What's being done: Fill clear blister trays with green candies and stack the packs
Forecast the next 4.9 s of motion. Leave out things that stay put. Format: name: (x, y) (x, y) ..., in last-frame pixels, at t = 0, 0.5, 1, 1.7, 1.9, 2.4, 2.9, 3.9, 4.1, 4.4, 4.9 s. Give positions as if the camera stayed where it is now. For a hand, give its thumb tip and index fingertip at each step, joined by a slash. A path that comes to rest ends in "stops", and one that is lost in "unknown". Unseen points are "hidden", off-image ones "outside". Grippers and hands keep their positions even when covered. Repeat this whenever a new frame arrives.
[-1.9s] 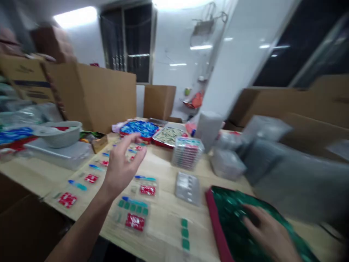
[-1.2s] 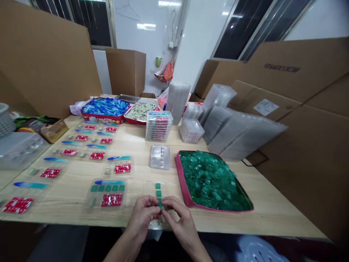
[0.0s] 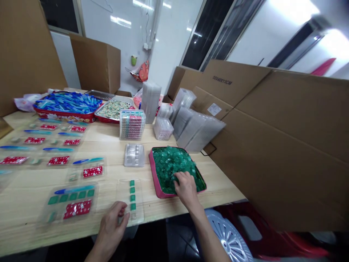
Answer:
clear blister tray: (129, 202) (129, 201) (126, 202) (131, 207) (125, 204) (86, 170) (92, 168) (76, 200) (68, 201) (81, 181) (104, 139)
blister pack with blue pen and red packet: (87, 170) (87, 170) (87, 170) (87, 170) (87, 170) (87, 170) (92, 170) (77, 202) (69, 203) (81, 183) (104, 141)
filled blister pack with green candies: (71, 204) (71, 204) (71, 204) (71, 204) (71, 204) (71, 204) (71, 204) (71, 204) (62, 211) (77, 187) (103, 144)
blister pack with blue pen and red packet: (56, 157) (56, 157) (56, 157) (56, 157) (56, 157) (56, 157) (56, 157) (56, 157) (56, 157) (58, 159) (62, 163)
green square candy: (133, 207) (133, 207) (133, 207) (133, 209) (126, 210) (80, 166) (87, 164) (67, 196) hidden hidden hidden
green square candy: (176, 179) (158, 190) (133, 215) (130, 217) (122, 219) (69, 168) (78, 166) (55, 198) hidden hidden hidden
left hand: (128, 211)/(129, 209) (129, 210)/(131, 211) (122, 218)/(127, 216) (123, 235)/(132, 222) (113, 226)/(124, 213) (71, 170)/(70, 164) (71, 172)/(73, 168) (49, 205)/(53, 197) (46, 189)/(49, 185) (61, 155)/(58, 146) (73, 157)/(71, 148)
right hand: (178, 179)/(173, 176) (162, 191)/(159, 186) (137, 217)/(132, 218) (151, 206)/(146, 199) (142, 200)/(140, 188) (101, 162)/(106, 162) (104, 159)/(107, 161) (91, 193)/(97, 180) (73, 228)/(71, 188) (87, 200)/(79, 172) (102, 162)/(100, 145)

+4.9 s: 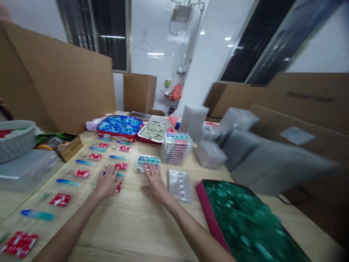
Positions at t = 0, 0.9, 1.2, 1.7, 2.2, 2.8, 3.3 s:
blister pack with blue pen and red packet: (111, 182) (127, 231) (124, 232) (120, 230) (117, 229) stops
clear blister tray: hidden (179, 184) (179, 184) (185, 188) (186, 257) (180, 261) outside
left hand: (120, 178)/(118, 168) (143, 225)/(139, 206) (140, 226)/(137, 206) (135, 225)/(132, 204) (170, 251)/(170, 225) outside/(193, 253) outside
right hand: (145, 190)/(144, 169) (184, 198)/(180, 198) (183, 198)/(181, 200) (192, 204)/(188, 205) outside (234, 220)/(228, 216) outside/(193, 252)

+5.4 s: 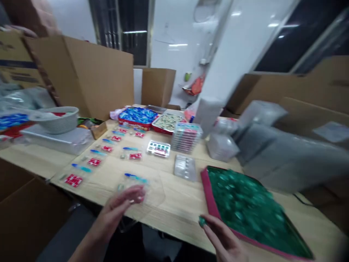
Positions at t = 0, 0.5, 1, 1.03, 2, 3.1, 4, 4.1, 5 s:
clear blister tray: (146, 199) (174, 222) (175, 220) (174, 220) (174, 220) (177, 213) stops
green square candy: hidden (193, 205) (182, 201) (181, 201) hidden (179, 195) stops
green square candy: hidden hidden hidden hidden hidden (218, 206) (185, 207) (181, 203) (178, 203)
left hand: (130, 203)/(140, 192) outside/(186, 223) outside/(185, 223) (191, 261)/(185, 223) (183, 254)/(185, 223) (183, 228)/(187, 217) (178, 225)/(183, 221) (177, 228)/(182, 222) (177, 232)/(181, 221)

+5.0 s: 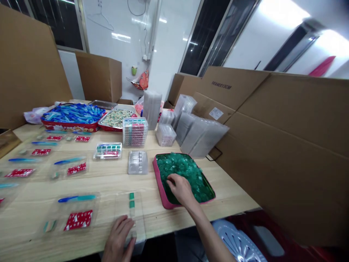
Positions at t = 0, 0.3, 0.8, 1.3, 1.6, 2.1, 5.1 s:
green square candy: hidden hidden (142, 204) (133, 213) (134, 211) stops
left hand: (133, 235)/(135, 222) (133, 236)/(135, 222) (131, 236)/(134, 227) (131, 236)/(133, 243) (131, 235)/(132, 241) (131, 232)/(131, 239) unknown
right hand: (167, 181)/(165, 182) (171, 186)/(166, 184) (146, 205)/(142, 203) (134, 215)/(131, 223) (152, 200)/(147, 201) (178, 188)/(173, 188) unknown

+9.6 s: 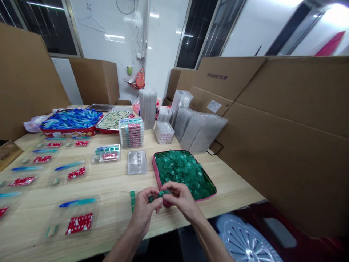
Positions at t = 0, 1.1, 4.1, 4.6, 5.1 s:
green square candy: (152, 199) (154, 205) hidden (123, 218) hidden
green square candy: (162, 194) (168, 195) hidden (127, 206) (127, 222)
left hand: (164, 199)/(161, 195) (155, 203)/(152, 201) unknown
right hand: (162, 196)/(162, 191) (170, 194)/(164, 193) (157, 111)/(154, 109) (132, 202)/(128, 198) (127, 227)/(129, 219)

